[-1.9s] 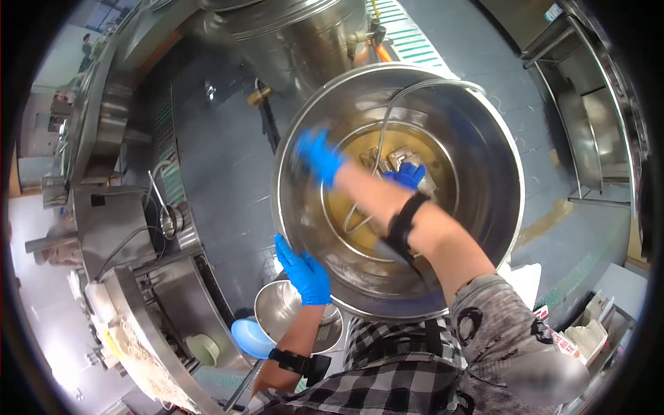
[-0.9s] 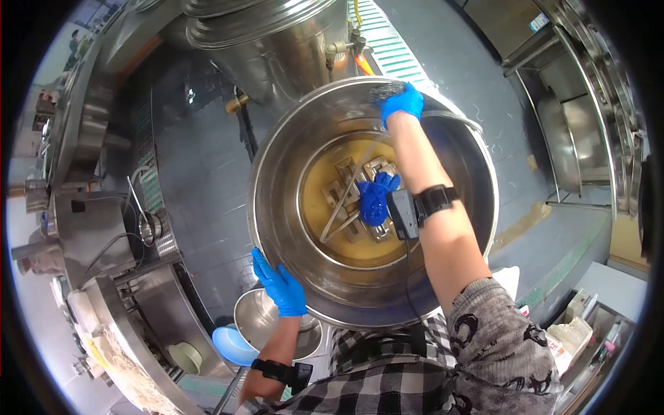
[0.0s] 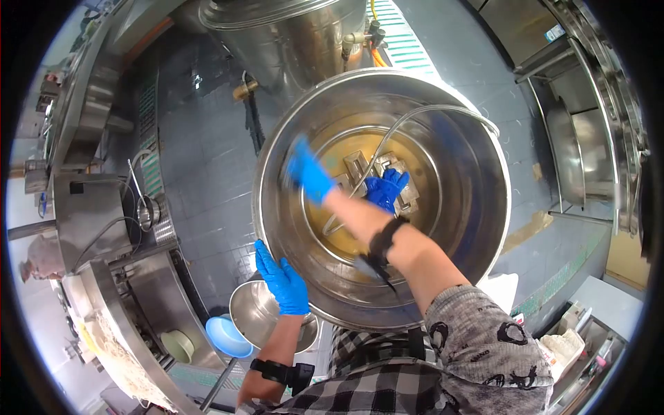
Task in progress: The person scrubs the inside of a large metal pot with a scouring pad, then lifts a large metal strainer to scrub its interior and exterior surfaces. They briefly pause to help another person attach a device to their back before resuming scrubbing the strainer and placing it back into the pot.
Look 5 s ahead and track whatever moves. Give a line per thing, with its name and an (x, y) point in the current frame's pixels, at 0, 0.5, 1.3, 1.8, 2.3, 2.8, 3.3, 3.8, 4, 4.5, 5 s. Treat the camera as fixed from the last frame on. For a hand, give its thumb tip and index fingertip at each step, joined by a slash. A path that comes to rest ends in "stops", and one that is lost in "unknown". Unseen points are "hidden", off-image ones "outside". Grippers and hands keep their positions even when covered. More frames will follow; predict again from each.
steel wool scouring pad: (293, 166) (443, 117) (380, 99) (368, 104) (288, 160) (285, 170) (271, 171) (300, 277) (334, 313) (407, 90) (442, 272)
left hand: (282, 262)/(258, 243) (281, 261)/(256, 241) (280, 262)/(258, 243) (280, 262)/(258, 244) (281, 263)/(259, 244) (280, 262)/(258, 242) (279, 257)/(256, 243) (238, 313)/(223, 303) (245, 316)/(233, 306) (293, 263)/(287, 246) (304, 266)/(311, 257)
right hand: (306, 163)/(296, 153) (452, 145)/(442, 133) (394, 87)/(385, 83) (366, 99)/(379, 95) (292, 140)/(304, 125) (284, 154)/(296, 130) (268, 199)/(245, 186) (312, 302)/(292, 303) (349, 325)/(327, 315) (408, 84)/(399, 78) (434, 270)/(428, 263)

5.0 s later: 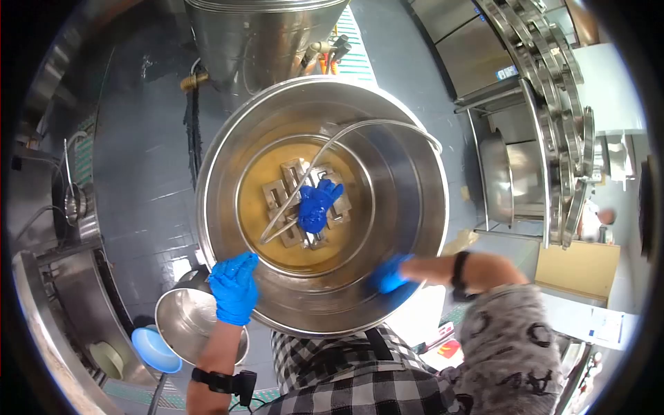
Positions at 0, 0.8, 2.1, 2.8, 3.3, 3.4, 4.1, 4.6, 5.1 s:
steel wool scouring pad: (380, 278) (309, 314) (352, 305) (305, 312) (298, 321) (296, 321) (318, 188) (346, 185) (323, 240)
large perforated metal strainer: (197, 325) (197, 325) (198, 320) (166, 320) (118, 325) (95, 315) (166, 67) (184, 64) (158, 101)
left hand: (245, 270)/(254, 260) (240, 270)/(252, 257) (235, 343)/(243, 347) (161, 342)/(161, 343) (70, 377)/(71, 375) unknown
right hand: (373, 276)/(365, 270) (318, 321)/(299, 312) (342, 319)/(353, 288) (307, 325)/(303, 303) (303, 335)/(298, 308) (304, 335)/(298, 308) (317, 182)/(307, 169) (339, 191)/(339, 188) (317, 257)/(314, 255)

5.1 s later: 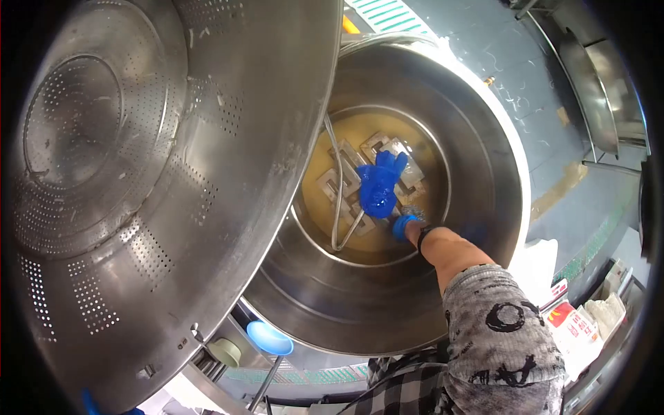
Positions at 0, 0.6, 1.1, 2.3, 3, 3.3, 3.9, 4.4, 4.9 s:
steel wool scouring pad: (405, 217) (401, 233) (171, 305) (258, 221) (314, 173) (337, 154) (426, 269) (424, 293) (366, 318)
large perforated metal strainer: (156, 176) (130, 192) (44, 263) hidden hidden hidden outside (306, 385) (315, 224)
right hand: (400, 239)/(398, 235) (398, 243)/(396, 238) (130, 306)/(125, 262) (267, 231)/(248, 212) (316, 146)/(310, 124) (336, 170)/(324, 148) (441, 253)/(431, 231) (429, 281)/(425, 260) (359, 324)/(363, 300)

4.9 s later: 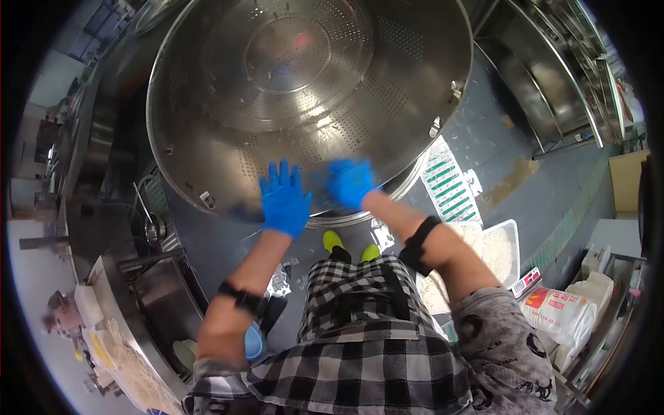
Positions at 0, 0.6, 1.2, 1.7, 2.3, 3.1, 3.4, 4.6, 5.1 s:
steel wool scouring pad: (334, 187) (364, 178) (345, 195) (338, 253) (293, 232) (322, 186) (308, 207) (299, 230) (301, 226)
large perforated metal strainer: (309, 88) (307, 82) (302, 119) (293, 130) (296, 114) (270, 115) (285, 113) (303, 121) (294, 119)
left hand: (308, 193)/(294, 168) (246, 233)/(224, 214) (180, 88)/(175, 78) (178, 84)/(174, 73) (176, 95)/(170, 86) (191, 16)/(195, 1) (200, 10)/outside (173, 118)/(167, 114) (174, 113)/(169, 111)
right hand: (329, 188)/(331, 174) (366, 192)/(365, 157) (335, 200)/(337, 191) (338, 271)/(325, 247) (299, 244)/(296, 221) (305, 204)/(301, 191) (312, 226)/(298, 197) (290, 240)/(284, 221) (291, 233)/(299, 222)

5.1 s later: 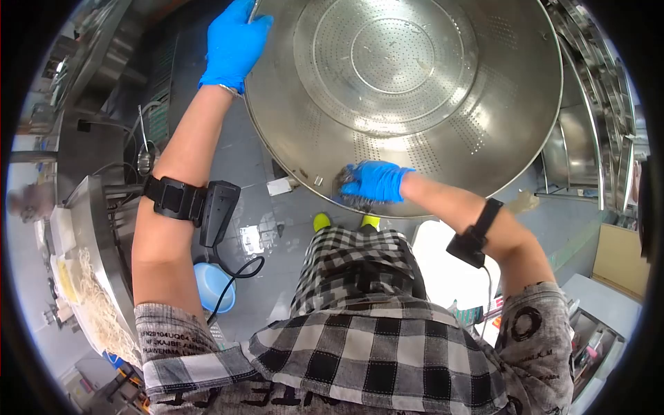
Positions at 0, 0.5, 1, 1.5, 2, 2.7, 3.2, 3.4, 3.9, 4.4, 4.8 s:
steel wool scouring pad: (350, 187) (353, 188) (327, 184) (363, 159) (318, 143) (330, 174) (343, 191) (358, 186) (361, 187) (363, 200) (356, 200)
left hand: (266, 20)/(258, 17) (265, 21)/(257, 20) (262, 24)/(253, 22) (262, 25)/(252, 22) (263, 26)/(254, 21) (256, 32)/(248, 29) (259, 35)/(250, 34) (259, 34)/(250, 33) (258, 31)/(248, 29) (256, 28)/(247, 26) (251, 36)/(240, 27)
right hand: (341, 192)/(345, 182) (357, 193)/(361, 188) (318, 191)/(321, 174) (350, 159)/(354, 152) (316, 157)/(302, 132) (324, 182)/(315, 159) (352, 206)/(342, 184) (367, 205)/(354, 185) (372, 203)/(360, 185) (372, 236)/(369, 209) (346, 236)/(357, 201)

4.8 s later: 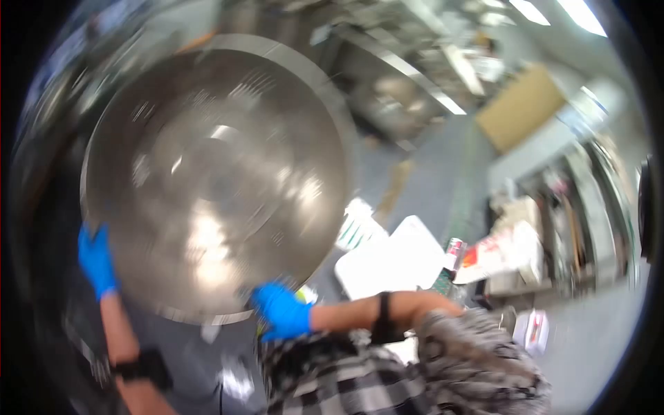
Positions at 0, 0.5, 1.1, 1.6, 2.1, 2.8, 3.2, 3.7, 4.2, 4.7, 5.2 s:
steel wool scouring pad: (255, 301) (264, 288) (278, 287) (256, 296) (263, 297) (291, 270) (229, 295) (210, 298) (267, 270) (267, 279) (201, 290)
large perforated metal strainer: (216, 182) (220, 178) (219, 181) (218, 181) (213, 185) (217, 180) (214, 173) (212, 182) (199, 196) (213, 181) (215, 182)
left hand: (102, 226)/(91, 220) (128, 268)/(122, 263) (179, 295)/(175, 293) (187, 295)/(181, 293) (190, 288)/(189, 292) (182, 283)/(179, 286) (121, 245)/(117, 240) (102, 210)/(105, 214) (117, 250)/(116, 259) (219, 287)/(216, 288) (185, 290)/(186, 293)
right hand: (271, 331)/(256, 301) (272, 312)/(259, 294) (273, 309)/(270, 302) (264, 318)/(253, 294) (272, 315)/(258, 297) (300, 281)/(286, 271) (242, 308)/(225, 295) (224, 317)/(206, 298) (279, 279)/(264, 270) (281, 289)/(263, 279) (211, 305)/(200, 282)

